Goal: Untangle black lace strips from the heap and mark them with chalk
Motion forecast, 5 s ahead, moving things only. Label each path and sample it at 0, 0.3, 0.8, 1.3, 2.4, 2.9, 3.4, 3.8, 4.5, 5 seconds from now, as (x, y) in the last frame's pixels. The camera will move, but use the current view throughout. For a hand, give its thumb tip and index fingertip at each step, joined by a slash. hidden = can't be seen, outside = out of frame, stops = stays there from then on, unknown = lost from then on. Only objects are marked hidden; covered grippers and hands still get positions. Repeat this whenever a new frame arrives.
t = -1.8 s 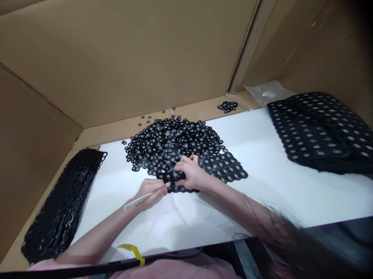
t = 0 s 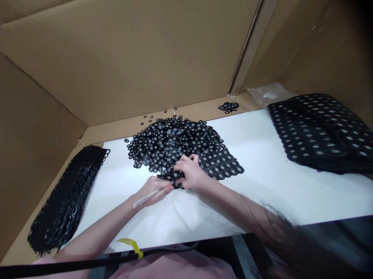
white pen-shaped tool: (150, 195) (150, 192) (150, 182) (151, 181) (148, 188) (148, 192) (151, 194) (146, 188) (139, 183) (140, 178)
black lace strip with round holes: (208, 167) (208, 165) (200, 172) (204, 178) (202, 169) (202, 170) (201, 171) (202, 175) (198, 170) (197, 171)
left hand: (171, 186)/(164, 196) (171, 182)/(165, 193) (171, 177)/(165, 186) (169, 179)/(166, 188) (169, 185)/(165, 195) (170, 187)/(163, 198) (172, 192)/(164, 203) (167, 186)/(162, 198) (158, 181)/(156, 193) (156, 171)/(155, 182)
right hand: (179, 181)/(181, 177) (176, 180)/(181, 175) (176, 181)/(176, 168) (177, 186)/(183, 172) (177, 189)/(185, 176) (177, 190)/(185, 177) (177, 189)/(184, 178) (177, 192)/(185, 176) (167, 173)/(168, 167) (166, 170)/(166, 169)

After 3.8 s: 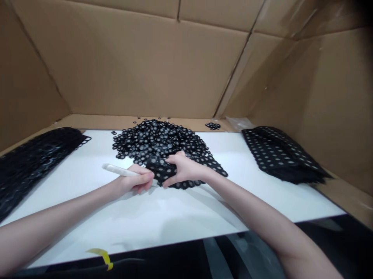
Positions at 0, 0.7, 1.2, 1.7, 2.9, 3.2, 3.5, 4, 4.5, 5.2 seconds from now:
white pen-shaped tool: (128, 174) (120, 168) (121, 165) (120, 169) (124, 171) (121, 170) (117, 171) (120, 173) (122, 178) (127, 177)
left hand: (154, 175)/(144, 192) (145, 168)/(137, 186) (143, 160)/(138, 175) (144, 161)/(138, 176) (148, 166)/(138, 180) (145, 162)/(140, 176) (143, 165)/(135, 181) (147, 166)/(138, 181) (148, 170)/(138, 183) (150, 171)/(139, 184)
right hand: (162, 189)/(174, 172) (154, 166)/(155, 162) (152, 165)/(153, 165) (153, 165)/(154, 165) (154, 166)/(154, 166) (152, 172)/(155, 165) (155, 171)/(157, 166) stops

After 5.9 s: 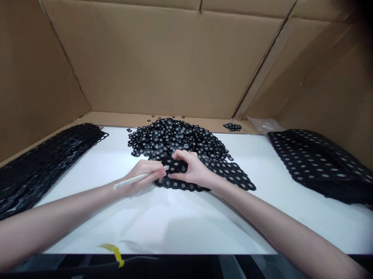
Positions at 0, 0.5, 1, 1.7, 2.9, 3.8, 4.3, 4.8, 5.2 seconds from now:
white pen-shaped tool: (139, 178) (136, 177) (137, 172) (139, 177) (135, 175) (136, 163) (130, 156) (140, 167) (141, 165)
left hand: (164, 170)/(158, 182) (164, 172)/(153, 187) (166, 173)/(148, 184) (165, 178)/(149, 187) (162, 172)/(150, 187) (160, 164)/(148, 180) (154, 152)/(147, 171) (163, 162)/(157, 175) (164, 161)/(155, 175)
right hand: (170, 177)/(175, 164) (171, 176)/(177, 166) (172, 178)/(173, 167) (171, 178)/(174, 169) (170, 182)/(169, 163) (173, 182)/(169, 160) (173, 162)/(175, 162) stops

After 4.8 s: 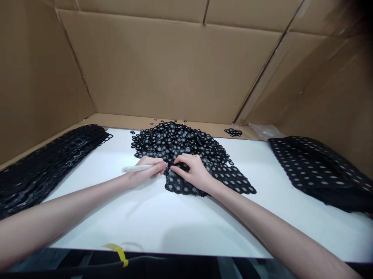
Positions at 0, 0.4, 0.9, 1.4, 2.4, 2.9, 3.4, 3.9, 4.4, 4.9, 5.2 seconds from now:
white pen-shaped tool: (143, 167) (144, 165) (147, 162) (145, 162) (145, 166) (150, 171) (146, 171) (140, 166) (145, 169) (146, 166) (147, 166)
left hand: (166, 163)/(159, 176) (167, 163)/(157, 175) (169, 162)/(158, 174) (167, 160)/(159, 173) (170, 167)/(157, 179) (174, 174)/(160, 186) (169, 167)/(162, 180) (166, 166)/(156, 180) (170, 170)/(158, 182) stops
right hand: (173, 167)/(175, 167) (174, 166)/(175, 168) (174, 166)/(176, 169) (173, 172)/(176, 165) (174, 173)/(176, 169) (176, 173)/(176, 170) (170, 176)/(179, 168) stops

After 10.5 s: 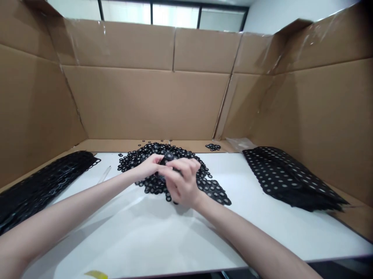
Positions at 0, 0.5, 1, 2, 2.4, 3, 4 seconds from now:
black lace strip with round holes: (199, 181) (182, 132) (148, 143) (141, 213) (146, 208) (147, 206) (152, 210)
left hand: (173, 169)/(167, 169) (169, 108)/(165, 110) (140, 109)/(136, 109) (128, 203)/(115, 233) (146, 168)/(146, 164) (147, 156)/(150, 156) (163, 174)/(162, 170)
right hand: (166, 179)/(158, 173) (153, 190)/(149, 188) (160, 173)/(158, 178) (153, 193)/(148, 180) (157, 188)/(152, 178) (156, 184)/(156, 167) (165, 170)/(165, 176)

